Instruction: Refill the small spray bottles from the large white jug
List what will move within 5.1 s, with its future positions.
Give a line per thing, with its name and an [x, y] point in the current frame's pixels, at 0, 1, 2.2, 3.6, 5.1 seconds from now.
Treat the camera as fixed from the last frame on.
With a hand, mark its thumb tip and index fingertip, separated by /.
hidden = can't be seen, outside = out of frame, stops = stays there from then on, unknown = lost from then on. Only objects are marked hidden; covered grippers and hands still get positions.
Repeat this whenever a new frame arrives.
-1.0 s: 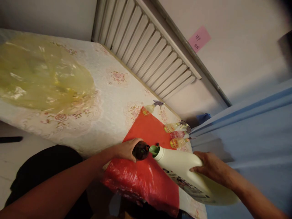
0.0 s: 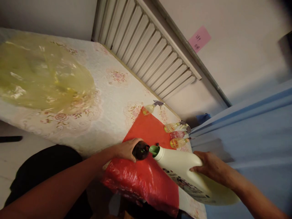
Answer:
large white detergent jug: [192, 175] [192, 175] [188, 180] [159, 129] [156, 129]
right hand: [190, 167]/[193, 165] [190, 167]/[194, 166] [188, 173]/[190, 172] [166, 135]/[167, 130] [136, 157]/[145, 141]

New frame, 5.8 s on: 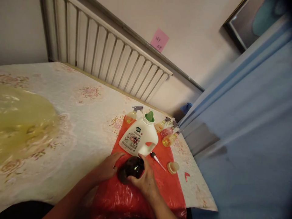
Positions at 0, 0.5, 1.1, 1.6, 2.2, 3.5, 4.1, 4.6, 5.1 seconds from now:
dark brown bottle: [131, 169] [150, 166] [151, 173] stops
black pump head with tube: [154, 156] [154, 156] [154, 156] [155, 156] [168, 151] [166, 162] [160, 165] stops
left hand: [117, 166]/[126, 156] [117, 166]/[126, 154] [121, 163]/[125, 154] [107, 173]/[108, 166] [95, 192]/[102, 185] [95, 190]/[103, 180] stops
right hand: [130, 177]/[139, 154] [150, 171]/[156, 154] [149, 181]/[155, 162] [158, 158]/[159, 154] [167, 151]/[167, 152] [166, 169]/[164, 161] [159, 172]/[158, 163] stops

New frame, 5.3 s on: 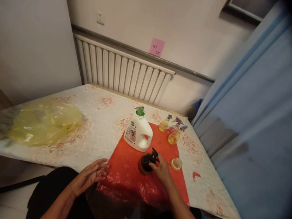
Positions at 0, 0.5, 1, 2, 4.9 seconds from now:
dark brown bottle: [146, 164] [147, 164] [143, 167] [162, 145] [161, 132]
black pump head with tube: [154, 155] [154, 154] [149, 157] [170, 136] [165, 125]
grey trigger spray head: [138, 108] [138, 108] [138, 108] [138, 108] [144, 104]
right hand: [151, 163]/[152, 152] [145, 170]/[150, 156] [141, 174]/[147, 157] [160, 145]/[166, 139] [139, 109]/[140, 108]

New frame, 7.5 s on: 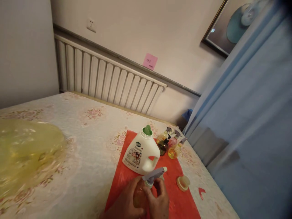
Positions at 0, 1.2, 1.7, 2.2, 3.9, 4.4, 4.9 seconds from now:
clear yellowish spray bottle: [141, 195] [142, 203] [142, 201] [142, 199] [137, 186] stops
grey trigger spray head: [153, 176] [157, 184] [158, 183] [161, 176] hidden hidden [152, 169]
left hand: [142, 211]/[145, 176] outside/[150, 183] unknown
right hand: [146, 186]/[149, 181] [151, 191]/[149, 182] [153, 192]/[154, 177] [159, 186]/[159, 173] unknown

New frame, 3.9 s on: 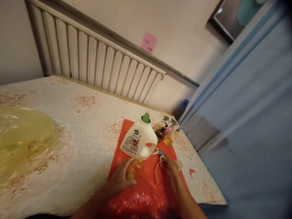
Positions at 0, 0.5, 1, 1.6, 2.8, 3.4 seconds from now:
large white detergent jug: [139, 139] [139, 139] [139, 139] [139, 140] hidden [170, 147]

